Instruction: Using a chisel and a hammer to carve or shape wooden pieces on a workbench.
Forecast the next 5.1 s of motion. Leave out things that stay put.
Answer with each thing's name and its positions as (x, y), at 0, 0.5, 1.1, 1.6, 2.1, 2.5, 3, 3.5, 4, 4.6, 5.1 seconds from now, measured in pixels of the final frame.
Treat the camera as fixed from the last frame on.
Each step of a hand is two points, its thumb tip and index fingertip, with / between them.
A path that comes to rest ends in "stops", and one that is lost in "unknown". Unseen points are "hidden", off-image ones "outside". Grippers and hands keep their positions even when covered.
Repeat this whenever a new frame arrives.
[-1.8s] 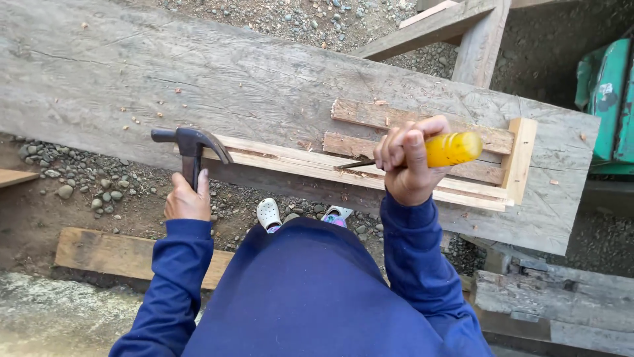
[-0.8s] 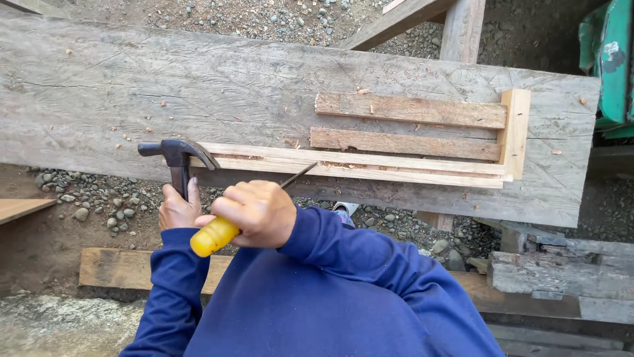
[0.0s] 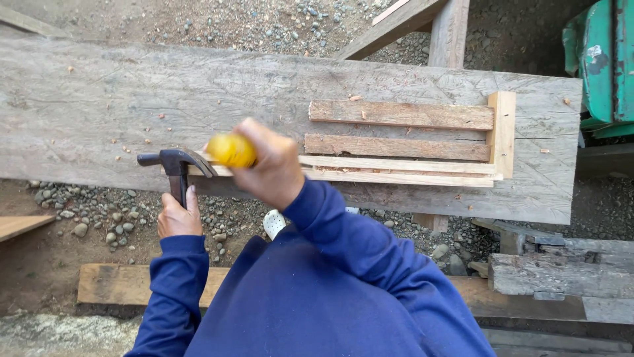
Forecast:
dark claw hammer: (176, 173) (175, 170) (175, 171) (182, 165) (136, 154) (189, 136) (271, 168) (226, 176) (231, 173) (237, 170) (250, 166)
yellow-handled chisel: (246, 154) (232, 166) (239, 162) (287, 135) (295, 140) (312, 144) (350, 143) (426, 150) (408, 160) (394, 163) (400, 141)
left hand: (191, 187)/(178, 203) (192, 187)/(177, 202) (191, 186)/(176, 202) (194, 183)/(182, 198) (165, 231)/(131, 206) (204, 218)/(172, 182) (266, 243)/(221, 196) (233, 206)/(219, 204) (239, 195)/(224, 203) (245, 192)/(228, 200) (259, 193)/(238, 193)
right hand: (227, 157)/(236, 139) (214, 172)/(220, 152) (221, 166)/(225, 145) (248, 145)/(272, 136) (259, 147)/(277, 133) (276, 145)/(292, 137) (317, 138)/(324, 120) (449, 120)/(443, 131) (408, 141)/(413, 139) (384, 145)/(392, 146) (381, 120)/(396, 127)

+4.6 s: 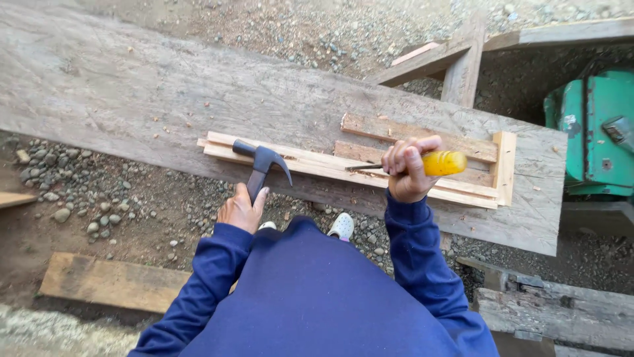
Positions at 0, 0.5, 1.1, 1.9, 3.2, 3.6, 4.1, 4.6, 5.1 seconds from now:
dark claw hammer: (260, 170) (271, 169) (274, 170) (269, 170) (424, 150) (417, 159) (401, 152) (399, 151) (393, 153)
yellow-handled chisel: (418, 165) (425, 146) (411, 152) (407, 151) (401, 139) (396, 147) (387, 138) (390, 137) (383, 140)
left hand: (265, 190)/(245, 197) (275, 195)/(254, 193) (274, 197)/(255, 194) (267, 202)/(249, 195) (403, 193)/(363, 169) (404, 190)/(364, 165) (385, 189)/(345, 164) (384, 192)/(349, 168) (380, 189)/(339, 171)
right hand: (412, 148)/(417, 151) (413, 127)/(423, 135) (395, 135)/(405, 142) (390, 133)/(401, 138) (373, 133)/(374, 128) (372, 139)/(377, 124) (358, 134)/(364, 123) (360, 131)/(363, 125) (357, 133)/(362, 128)

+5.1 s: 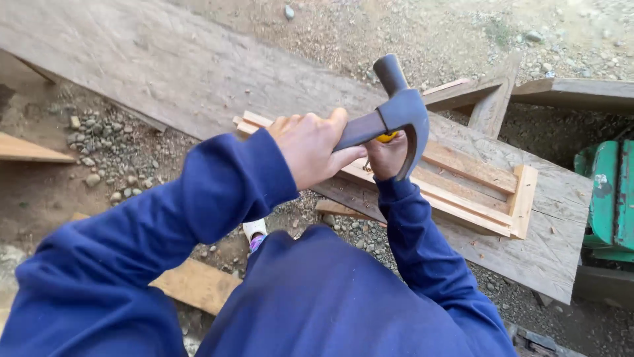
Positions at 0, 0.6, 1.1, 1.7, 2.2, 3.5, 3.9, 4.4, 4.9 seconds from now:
dark claw hammer: (383, 119) (378, 103) (339, 126) (266, 136) (263, 127) stops
yellow-handled chisel: (385, 139) (382, 137) (383, 133) (332, 119) (299, 109) (455, 151) (436, 144) (426, 137) (418, 136)
left hand: (367, 150)/(334, 130) (357, 146)/(327, 127) (334, 165)/(311, 158) (273, 156)/(255, 161) (269, 146)/(251, 153) stops
right hand: (363, 127)/(368, 124) (362, 129)/(369, 122) (360, 123)/(368, 123) (314, 113)/(331, 104) (280, 109)/(299, 101) (464, 128)/(464, 136) (441, 120)/(443, 128) (427, 113)/(430, 122) (415, 109)/(420, 119)

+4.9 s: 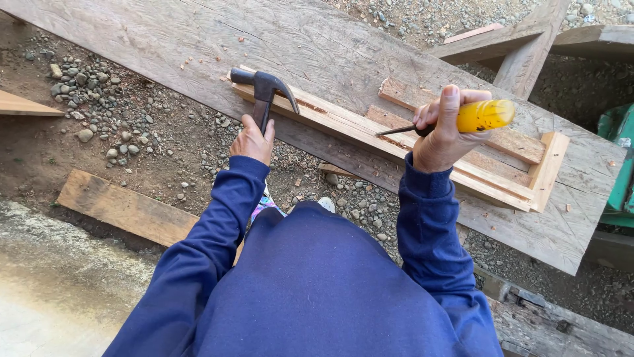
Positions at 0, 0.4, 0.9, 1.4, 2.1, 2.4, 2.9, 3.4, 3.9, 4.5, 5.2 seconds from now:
dark claw hammer: (263, 98) (262, 94) (444, 74) (530, 105) (455, 122) (438, 132) (419, 115) (395, 109) (265, 107) (258, 119) (260, 112)
yellow-handled chisel: (453, 121) (434, 119) (421, 129) (443, 130) (426, 138) (416, 109) (409, 134) (403, 128) (368, 122) (311, 111) (466, 128)
left hand: (271, 120)/(252, 128) (269, 119)/(252, 126) (399, 139)/(357, 98) (464, 161)/(411, 105) (418, 155)/(377, 117) (395, 163)/(372, 118) (387, 150)/(346, 116) (370, 146)/(338, 120) (270, 129)/(249, 137) (266, 131)/(243, 139) (266, 130)/(243, 139)
right hand: (452, 88)/(457, 99) (416, 95)/(431, 103) (399, 110)/(413, 114) (396, 122)/(410, 97) (397, 128)/(407, 109) (387, 121)/(400, 112) (378, 126)/(391, 108) (375, 113)/(387, 100) (340, 107)/(357, 111) (287, 112)/(299, 99) (464, 100)/(471, 110)

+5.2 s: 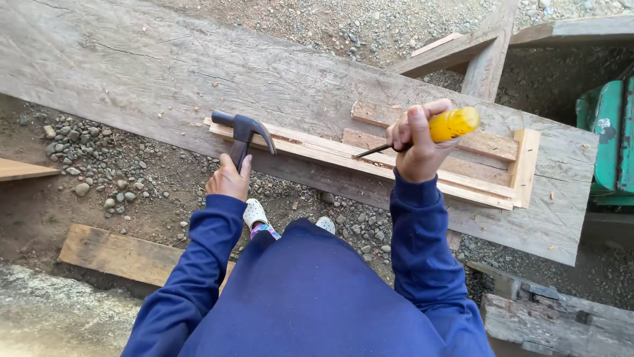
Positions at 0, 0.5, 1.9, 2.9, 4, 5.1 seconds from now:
dark claw hammer: (242, 140) (239, 140) (240, 139) (373, 100) (344, 125) (224, 122)
yellow-handled chisel: (424, 133) (398, 125) (363, 115) (367, 132) (362, 137) (337, 130)
left hand: (249, 156)/(229, 167) (246, 157)/(228, 167) (246, 155)/(228, 165) (347, 150)/(307, 122) (325, 163)/(289, 146) (231, 146)/(219, 161)
right hand: (418, 108)/(426, 116) (381, 102)/(395, 108) (336, 102)/(348, 106) (339, 127)/(342, 123) (336, 130)/(341, 119) (310, 120)/(325, 122)

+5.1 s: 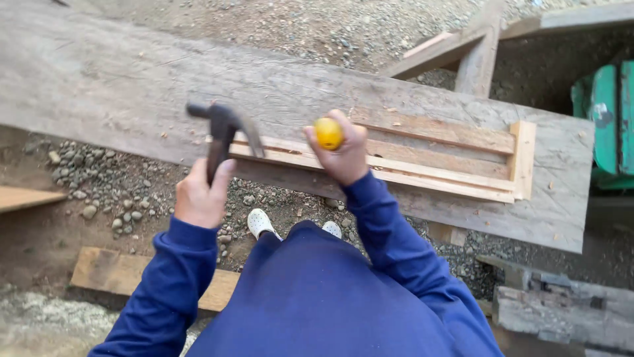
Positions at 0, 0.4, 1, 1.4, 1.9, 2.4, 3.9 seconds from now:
dark claw hammer: (221, 138) (224, 158) (224, 160) (223, 159) (222, 160) (222, 159) (341, 141)
yellow-handled chisel: (333, 138) (281, 141) (444, 130) (413, 138) (399, 137) (397, 138) (359, 152)
left hand: (229, 162)/(219, 176) (232, 176)/(216, 189) (232, 176)/(213, 188) (232, 175)/(213, 188) (230, 175)/(213, 189) (229, 176)/(213, 188) (327, 194)/(281, 172)
right hand: (306, 130)/(321, 130) (255, 142)/(269, 127) (426, 107)/(438, 114) (398, 116)/(410, 123) (380, 116)/(391, 124) (379, 117)/(390, 123) (329, 153)/(335, 140)

